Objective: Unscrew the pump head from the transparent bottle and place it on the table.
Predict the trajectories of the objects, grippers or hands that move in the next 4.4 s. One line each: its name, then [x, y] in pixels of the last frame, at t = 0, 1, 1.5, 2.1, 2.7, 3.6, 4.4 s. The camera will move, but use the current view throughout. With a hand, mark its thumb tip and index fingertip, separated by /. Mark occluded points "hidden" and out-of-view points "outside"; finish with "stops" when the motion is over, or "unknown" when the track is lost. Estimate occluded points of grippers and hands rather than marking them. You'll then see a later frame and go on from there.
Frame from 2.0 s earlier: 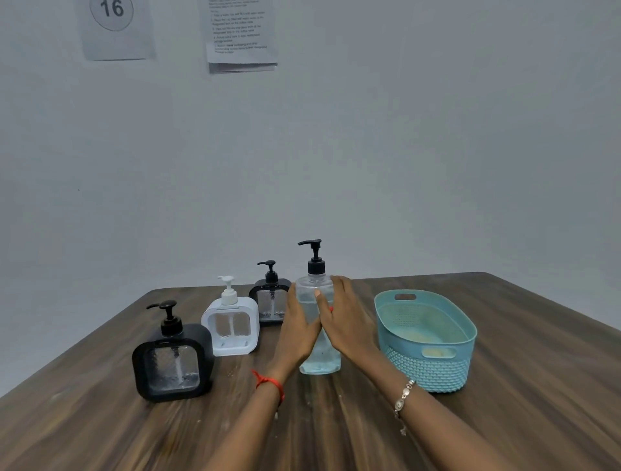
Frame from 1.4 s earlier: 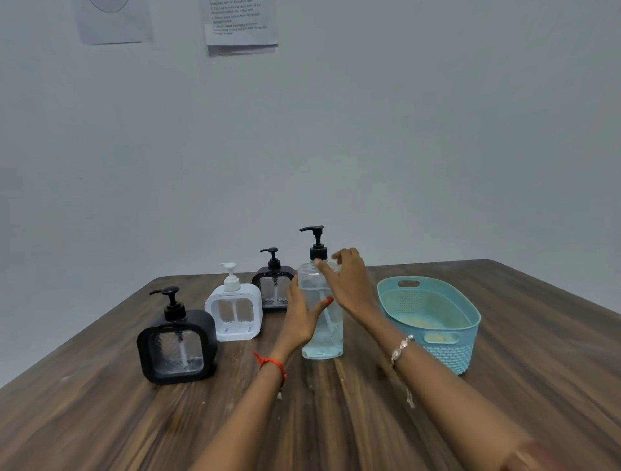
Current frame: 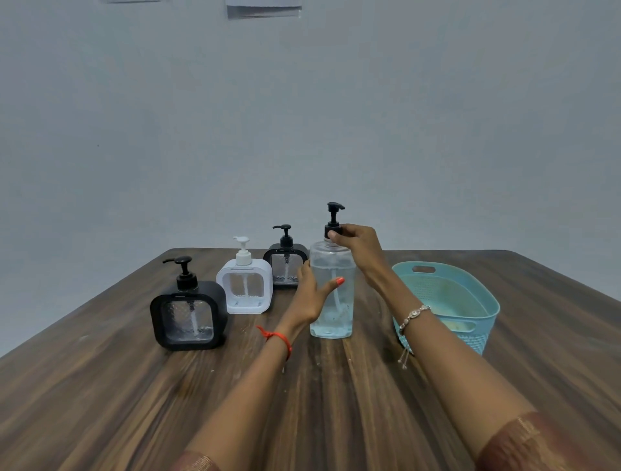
black pump head with long tube: [334, 226] [333, 226] [333, 225] [334, 224] [334, 223] [369, 134] [421, 152]
right hand: [331, 233]/[328, 228] [330, 234]/[335, 219] [328, 235]/[326, 228] [323, 235]/[328, 225] [327, 235]/[327, 227] [352, 146]/[358, 139] [397, 167]/[417, 141]

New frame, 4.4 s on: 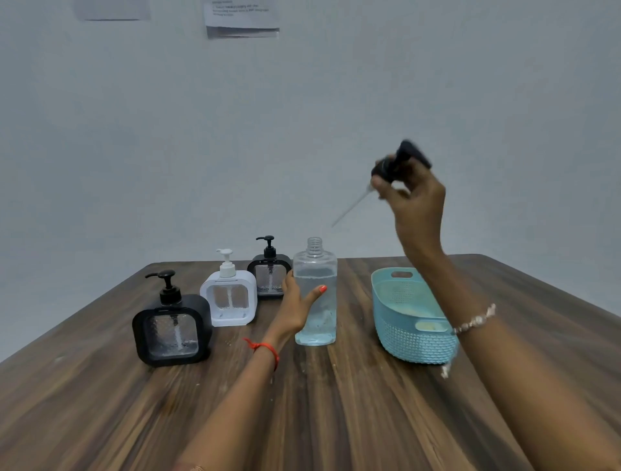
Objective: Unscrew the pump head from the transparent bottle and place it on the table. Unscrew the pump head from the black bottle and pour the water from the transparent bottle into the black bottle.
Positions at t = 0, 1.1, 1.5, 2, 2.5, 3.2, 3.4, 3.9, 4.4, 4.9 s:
black pump head with long tube: [388, 168] [369, 355] [371, 352] [367, 356] stops
black square bottle: [173, 331] [173, 331] [173, 331] [173, 331] [175, 334] [213, 335] [239, 336] [268, 342] [278, 365] [271, 327]
black pump head with short tube: [170, 292] [170, 292] [170, 292] [170, 292] [169, 293] [209, 287] [239, 286] [272, 290] [273, 306] [266, 279]
left hand: [329, 283]/[310, 267] [325, 285]/[305, 267] [326, 294]/[309, 281] [263, 286]/[246, 267] [164, 304]/[131, 286] [213, 322]/[193, 309] [241, 322]/[225, 306] [271, 330]/[265, 311] [264, 351]/[279, 318] [271, 314]/[259, 299]
right hand: [370, 180]/[386, 157] [377, 356]/[356, 337] [385, 343]/[360, 336] [280, 291]/[275, 291] [165, 292]/[181, 280] [191, 297]/[208, 301] [218, 295]/[236, 299] [252, 302]/[265, 302] [275, 316]/[248, 306] [271, 285]/[266, 276]

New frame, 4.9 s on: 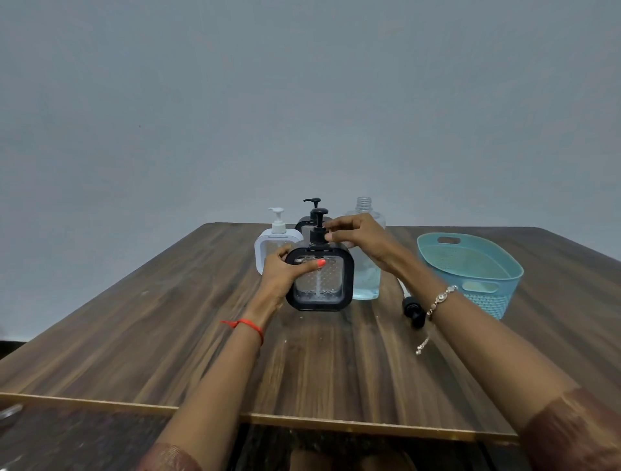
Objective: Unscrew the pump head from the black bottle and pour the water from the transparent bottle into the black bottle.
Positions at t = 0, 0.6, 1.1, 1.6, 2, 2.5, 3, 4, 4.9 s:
tall transparent bottle: [365, 254] [365, 254] [365, 254] [365, 254] [365, 254] [361, 253] [372, 242] [386, 225] [396, 226]
black square bottle: [320, 278] [324, 281] [298, 279] [298, 275] [304, 271] [303, 264] [304, 258] [308, 249] [310, 249]
black pump head with short tube: [319, 232] [327, 235] [371, 212] [336, 326] stops
left hand: [322, 265]/[311, 251] [328, 268]/[314, 253] [301, 265]/[286, 251] [297, 264]/[288, 246] [298, 259]/[293, 244] [300, 252]/[290, 241] [311, 247]/[291, 231] [321, 241]/[293, 228] [323, 241]/[294, 225]
right hand: [324, 237]/[319, 230] [313, 244]/[327, 248] [358, 219]/[364, 202] [365, 327]/[325, 308] [366, 249]/[382, 227] [350, 248]/[360, 226] [349, 240]/[372, 206] [364, 238]/[367, 194] [376, 245]/[368, 202]

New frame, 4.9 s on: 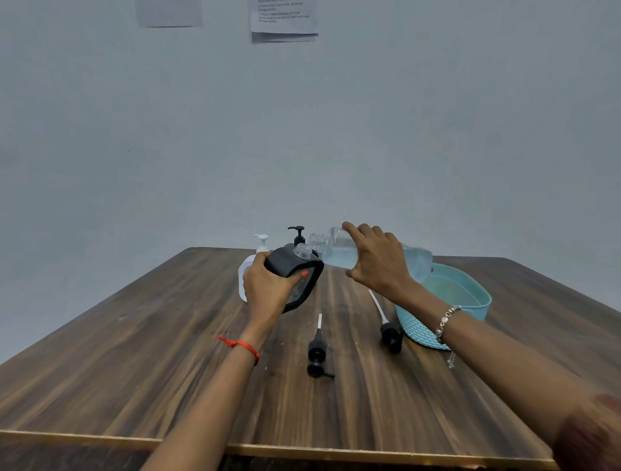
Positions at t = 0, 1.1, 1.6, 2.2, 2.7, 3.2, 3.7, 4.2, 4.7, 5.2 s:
tall transparent bottle: [373, 255] [375, 259] [373, 259] [372, 260] [371, 260] [368, 262] [367, 263] [365, 262] [357, 260] [341, 266]
black square bottle: [292, 276] [295, 282] [293, 284] [291, 286] [289, 287] [288, 291] [287, 292] [286, 293] [285, 293] [278, 296]
left hand: [305, 269]/[278, 252] [307, 275]/[281, 257] [304, 276]/[277, 260] [303, 278]/[276, 262] [302, 280]/[274, 264] [301, 282]/[274, 265] [301, 284]/[274, 267] [301, 284]/[272, 268] [299, 284]/[271, 269] [288, 286]/[265, 271]
right hand: [355, 273]/[348, 233] [359, 271]/[349, 235] [358, 272]/[346, 235] [359, 272]/[346, 236] [356, 272]/[342, 234] [355, 274]/[341, 237] [355, 275]/[340, 238] [349, 273]/[336, 233] [336, 273]/[333, 229] [322, 266]/[340, 234]

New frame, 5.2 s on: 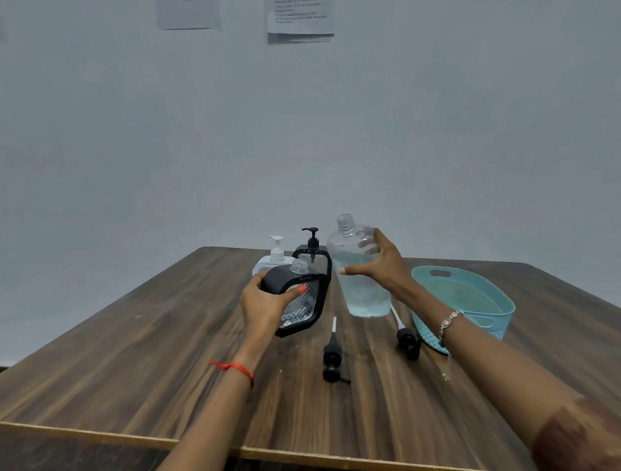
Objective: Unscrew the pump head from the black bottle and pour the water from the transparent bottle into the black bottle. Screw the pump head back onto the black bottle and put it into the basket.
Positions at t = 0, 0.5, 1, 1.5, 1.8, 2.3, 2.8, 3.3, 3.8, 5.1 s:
tall transparent bottle: [360, 270] [365, 289] [373, 294] stops
black square bottle: [294, 298] [290, 303] [288, 304] [299, 304] [315, 299] [326, 288] [327, 286] [333, 287] [337, 290] [352, 292]
black pump head with short tube: [333, 355] [333, 355] [329, 360] [360, 217] [349, 196] [325, 240] [326, 239] [334, 240] [341, 241] [358, 241]
left hand: [304, 288]/[281, 273] [299, 294]/[276, 277] [295, 293]/[274, 279] [304, 295]/[286, 277] [318, 290]/[302, 271] [324, 277]/[311, 260] [327, 274]/[315, 259] [333, 274]/[320, 259] [335, 277]/[324, 260] [353, 277]/[341, 260]
right hand: [339, 269]/[357, 237] [356, 287]/[360, 257] [338, 355]/[314, 353] [350, 227]/[349, 213] [340, 202]/[339, 195] [311, 250]/[320, 241] [328, 247]/[332, 226] [326, 242]/[324, 239] [323, 254]/[342, 252] [332, 238]/[354, 250]

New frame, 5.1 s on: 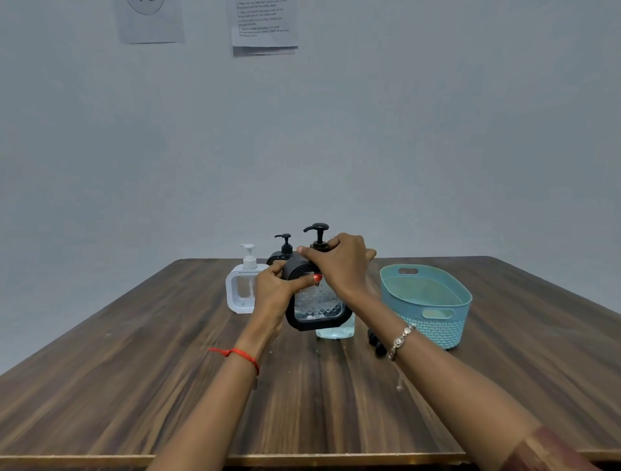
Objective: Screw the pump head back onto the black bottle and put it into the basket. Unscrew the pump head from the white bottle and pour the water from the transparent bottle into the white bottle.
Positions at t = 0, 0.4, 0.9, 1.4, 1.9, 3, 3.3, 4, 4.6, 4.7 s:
black square bottle: [318, 293] [339, 288] [410, 260] [435, 277] [430, 300] [434, 305] stops
black pump head with short tube: [320, 245] [338, 241] [413, 219] [436, 242] [434, 271] [431, 280] stops
left hand: [318, 279]/[306, 263] [340, 273]/[327, 259] [411, 246]/[396, 228] [418, 261]/[419, 250] [415, 283]/[408, 275] [431, 295]/[390, 282] [427, 295]/[381, 280] [361, 241]/[353, 228] [246, 271]/[234, 264] [249, 274]/[231, 269]
right hand: [296, 242]/[318, 253] [327, 247]/[339, 245] [427, 249]/[423, 222] [452, 270]/[447, 248] [447, 295]/[442, 274] [467, 298]/[455, 295] [466, 297]/[452, 289] [383, 229]/[378, 223] [258, 274]/[263, 264] [257, 277]/[262, 269]

